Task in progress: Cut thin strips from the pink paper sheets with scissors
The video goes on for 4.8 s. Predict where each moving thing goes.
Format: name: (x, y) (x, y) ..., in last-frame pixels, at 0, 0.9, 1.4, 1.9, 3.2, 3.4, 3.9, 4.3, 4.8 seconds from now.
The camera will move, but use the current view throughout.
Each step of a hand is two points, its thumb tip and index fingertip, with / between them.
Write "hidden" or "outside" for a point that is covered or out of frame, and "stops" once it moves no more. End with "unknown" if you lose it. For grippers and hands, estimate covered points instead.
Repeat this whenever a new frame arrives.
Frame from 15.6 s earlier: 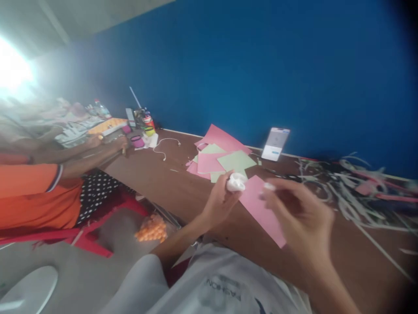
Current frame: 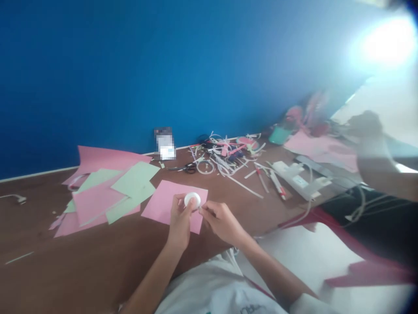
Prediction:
small round white device: (192, 201) (260, 170) (249, 166) stops
white charging cable: (201, 209) (273, 173) (263, 176) (261, 169) (257, 171) stops
pink paper sheet: (172, 205) (172, 205) (172, 205) (182, 209) (185, 203) (181, 202) stops
left hand: (194, 199)/(190, 199) (215, 212)/(213, 214) (204, 212)/(205, 214) (176, 212)/(181, 214) (179, 206)/(182, 198) (179, 206)/(182, 198) (177, 204)/(181, 197) (162, 177)/(163, 167) (168, 156)/(158, 146)
right hand: (203, 210)/(208, 221) (268, 177)/(266, 180) (262, 183)/(260, 186) (255, 173)/(253, 175) (168, 134)/(170, 135) (168, 135)/(170, 135) (171, 137)/(173, 135) (170, 145)/(172, 137) (171, 147)/(172, 138)

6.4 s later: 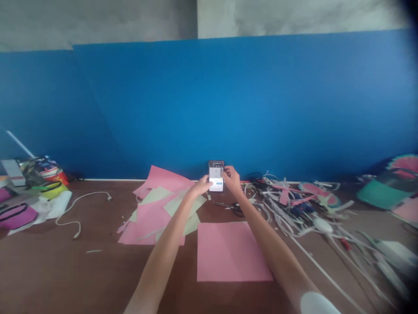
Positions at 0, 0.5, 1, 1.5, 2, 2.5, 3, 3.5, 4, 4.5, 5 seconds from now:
right hand: (224, 173)/(224, 169) (222, 175)/(220, 167) (222, 175)/(220, 166) (223, 175)/(224, 165) (223, 175)/(224, 168) (223, 175)/(224, 169) (223, 176)/(224, 167) (221, 178)/(221, 174) (220, 182)/(221, 173) (223, 175)/(226, 163) (227, 177)/(221, 168)

